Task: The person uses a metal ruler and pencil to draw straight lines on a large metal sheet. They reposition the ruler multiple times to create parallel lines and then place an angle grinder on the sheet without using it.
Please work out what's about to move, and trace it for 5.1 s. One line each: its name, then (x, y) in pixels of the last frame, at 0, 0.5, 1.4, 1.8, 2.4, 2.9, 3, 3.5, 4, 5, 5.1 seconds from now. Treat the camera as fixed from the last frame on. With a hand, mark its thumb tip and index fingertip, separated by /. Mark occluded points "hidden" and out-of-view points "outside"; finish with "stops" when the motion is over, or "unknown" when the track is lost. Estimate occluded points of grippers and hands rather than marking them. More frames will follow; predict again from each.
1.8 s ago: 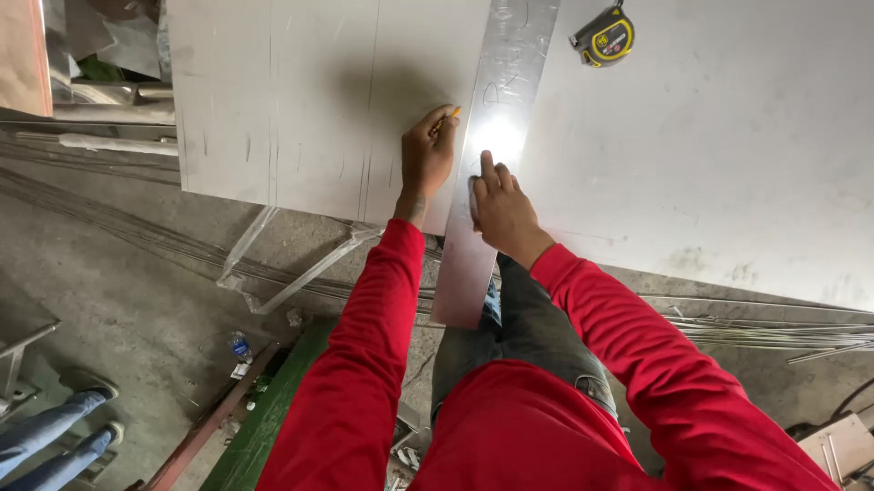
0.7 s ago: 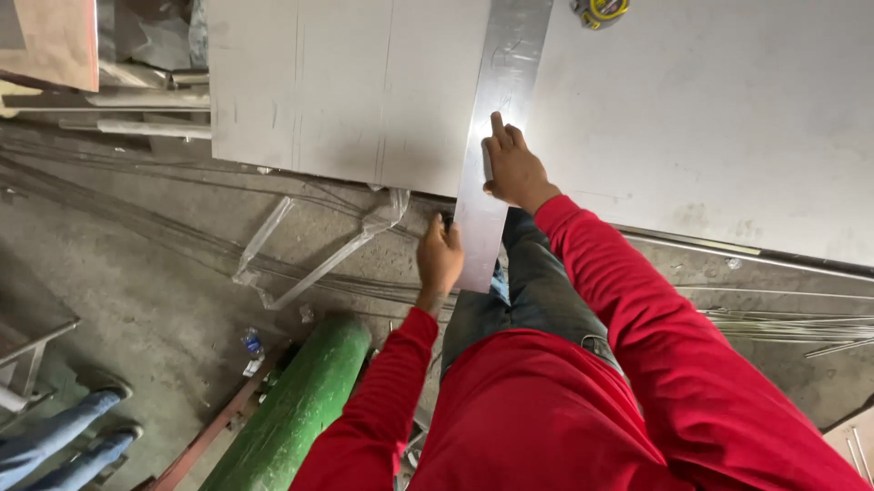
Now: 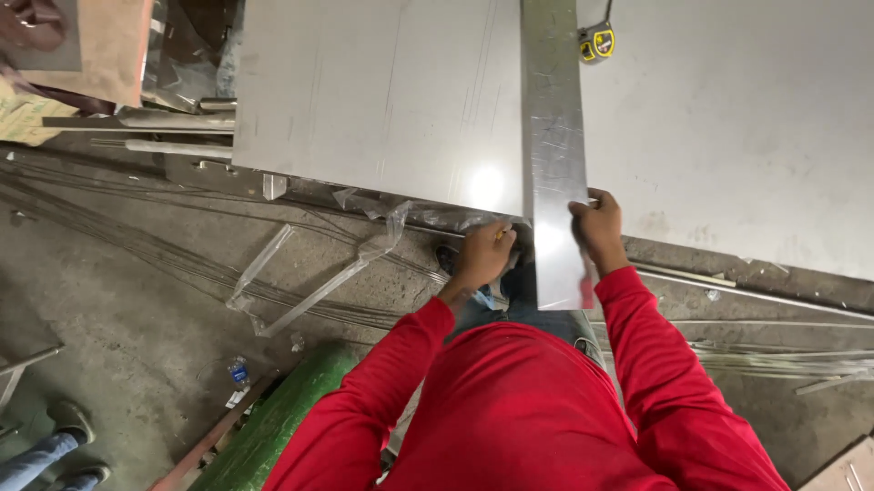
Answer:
long metal ruler: (554, 130) (636, 115) (563, 89) (448, 45) stops
yellow pencil: (503, 230) (473, 246) (568, 223) (525, 172) (491, 161) (482, 171) (482, 173) (485, 166) (488, 159) (278, 24) (264, 4)
left hand: (514, 230)/(511, 226) (488, 248)/(479, 240) (586, 218)/(581, 206) (537, 175)/(535, 162) (495, 196)/(501, 166) (489, 200)/(498, 172) (490, 201)/(499, 174) (497, 192)/(502, 168) (511, 181)/(504, 161) (283, 6)/(284, 5) outside
right hand: (573, 203)/(587, 190) (686, 197)/(699, 187) (598, 183)/(606, 175) (526, 210)/(522, 192) (575, 220)/(591, 193) (574, 229)/(588, 196) (574, 228)/(589, 197) (535, 201)/(536, 171) (535, 183)/(518, 149) (410, 95)/(399, 53) (418, 94)/(390, 50)

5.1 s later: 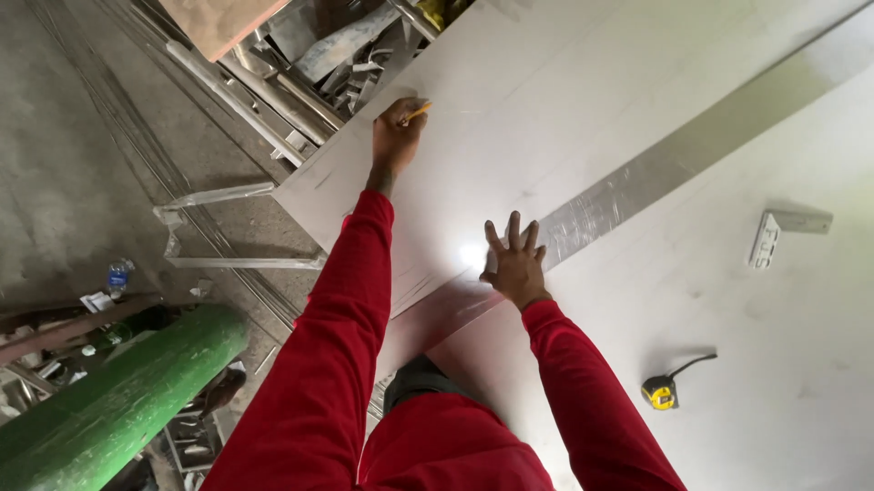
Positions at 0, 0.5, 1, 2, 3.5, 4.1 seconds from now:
yellow pencil: (415, 113) (420, 97) (429, 90) (438, 84) (455, 58) (468, 52)
left hand: (426, 113)/(428, 103) (428, 96)/(439, 101) (432, 87)/(444, 83) (439, 80)/(454, 83) (458, 57)/(470, 50) (470, 50)/(483, 50)

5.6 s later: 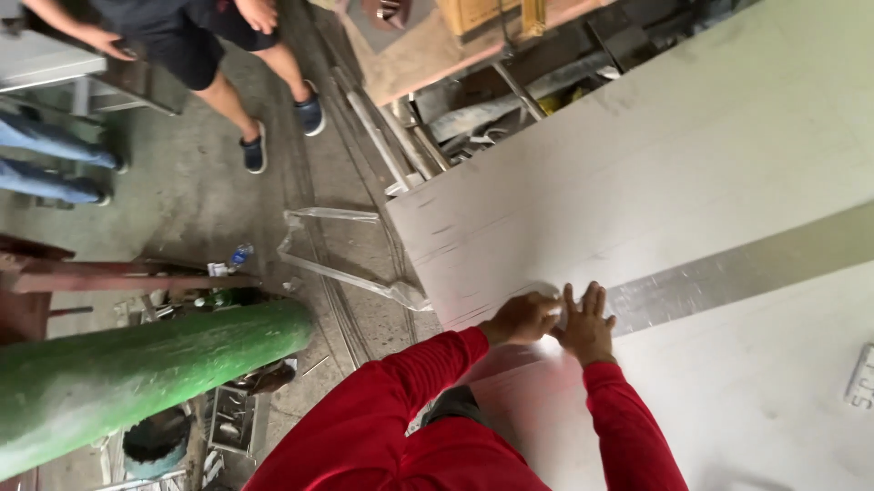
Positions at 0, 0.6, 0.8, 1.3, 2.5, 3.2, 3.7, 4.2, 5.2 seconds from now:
yellow pencil: hidden (568, 425) (560, 438) (549, 447) (552, 309) (548, 215) (558, 217) (563, 213) (578, 203)
left hand: (559, 317)/(565, 307) (562, 445)/(571, 439) (554, 466)/(567, 445) (544, 474)/(555, 458) (572, 311)/(572, 307) (558, 220)/(563, 217) (567, 220)/(573, 219) (572, 217)/(577, 214) (587, 206)/(592, 204)
right hand: (545, 330)/(566, 285) (573, 487)/(597, 451) outside/(603, 484) outside/(604, 489) (556, 419)/(575, 380) (558, 385)/(564, 350) stops

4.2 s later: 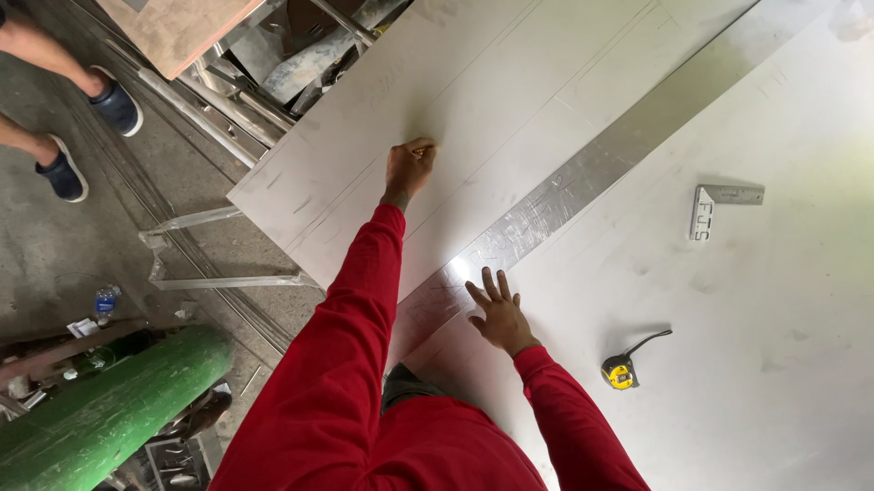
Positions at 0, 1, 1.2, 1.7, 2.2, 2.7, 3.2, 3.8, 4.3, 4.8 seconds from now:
long metal ruler: (587, 175) (587, 175) (587, 175) (587, 175) (587, 175) (587, 175) (587, 175) (587, 175) (634, 222) (628, 270)
yellow pencil: (425, 149) (437, 134) (437, 135) (451, 120) (459, 114) (463, 107) (478, 87) (474, 237) (486, 256) (495, 285)
left hand: (434, 151)/(439, 146) (445, 135)/(450, 131) (448, 133)/(452, 129) (458, 119)/(462, 114) (466, 114)/(470, 109) (469, 111)/(473, 105) (486, 82)/(495, 84) (484, 236)/(486, 224) (499, 255)/(499, 241) (506, 278)/(509, 271)
right hand: (471, 319)/(466, 285) (472, 318)/(468, 283) (471, 316)/(467, 282) (472, 317)/(468, 282) (472, 318)/(467, 282) (471, 317)/(465, 280) (471, 318)/(467, 275) (486, 305)/(477, 250) (512, 346)/(502, 291) (525, 376)/(555, 320)

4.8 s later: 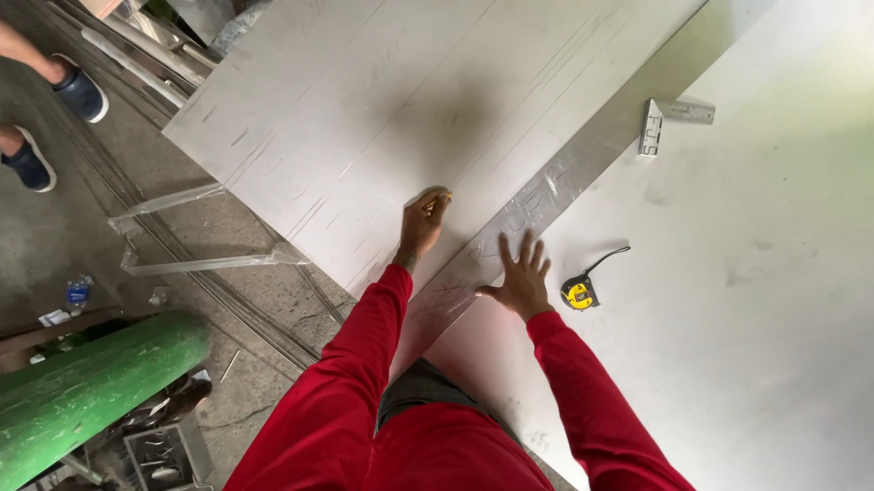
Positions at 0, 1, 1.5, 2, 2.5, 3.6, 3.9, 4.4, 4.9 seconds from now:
long metal ruler: (568, 172) (535, 208) stops
yellow pencil: (437, 202) (440, 154) (514, 247) (496, 304) (498, 311) (498, 318) (497, 312) (509, 382) (416, 160)
left hand: (447, 193)/(450, 188) (439, 151)/(444, 147) (514, 270)/(527, 252) (497, 331)/(502, 311) (484, 332)/(503, 316) (483, 345)/(502, 323) (492, 341)/(503, 315) (524, 387)/(522, 381) (423, 162)/(423, 152)
right hand: (475, 296)/(502, 236) (483, 289)/(510, 235) (527, 303)/(541, 267) (503, 384)/(516, 346) (506, 376)/(519, 341) (505, 428)/(530, 403) (532, 450)/(549, 421) (526, 421)/(544, 388) (526, 361)/(532, 325)

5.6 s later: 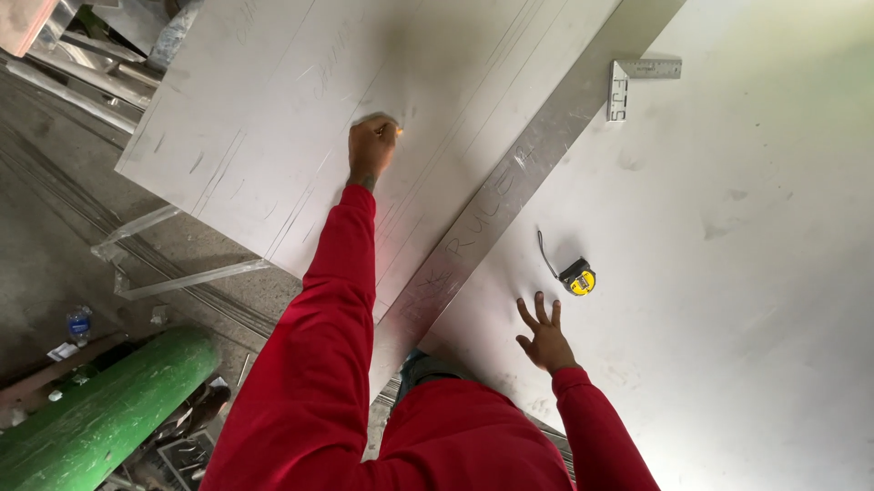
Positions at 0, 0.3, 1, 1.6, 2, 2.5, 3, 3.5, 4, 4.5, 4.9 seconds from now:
yellow pencil: (392, 131) (395, 125) (404, 111) (411, 102) (424, 106) (424, 77) (476, 194) (515, 306) (616, 350) (717, 284) (725, 297)
left hand: (392, 127)/(399, 125) (396, 123)/(405, 120) (408, 108)/(413, 102) (416, 101)/(419, 94) (423, 97)/(426, 94) (423, 78)/(433, 79) (486, 188)/(479, 202) (516, 324)/(521, 316) (617, 365)/(620, 349) (714, 290)/(711, 283) (727, 301)/(726, 293)
right hand: (517, 339)/(517, 303) (517, 340)/(517, 304) (518, 339)/(518, 302) (486, 278)/(486, 247) (479, 257)/(471, 221) (482, 256)/(471, 217) (491, 260)/(490, 231) (527, 376)/(540, 346) (620, 408)/(656, 395) (711, 431)/(753, 412) (704, 419)/(746, 392)

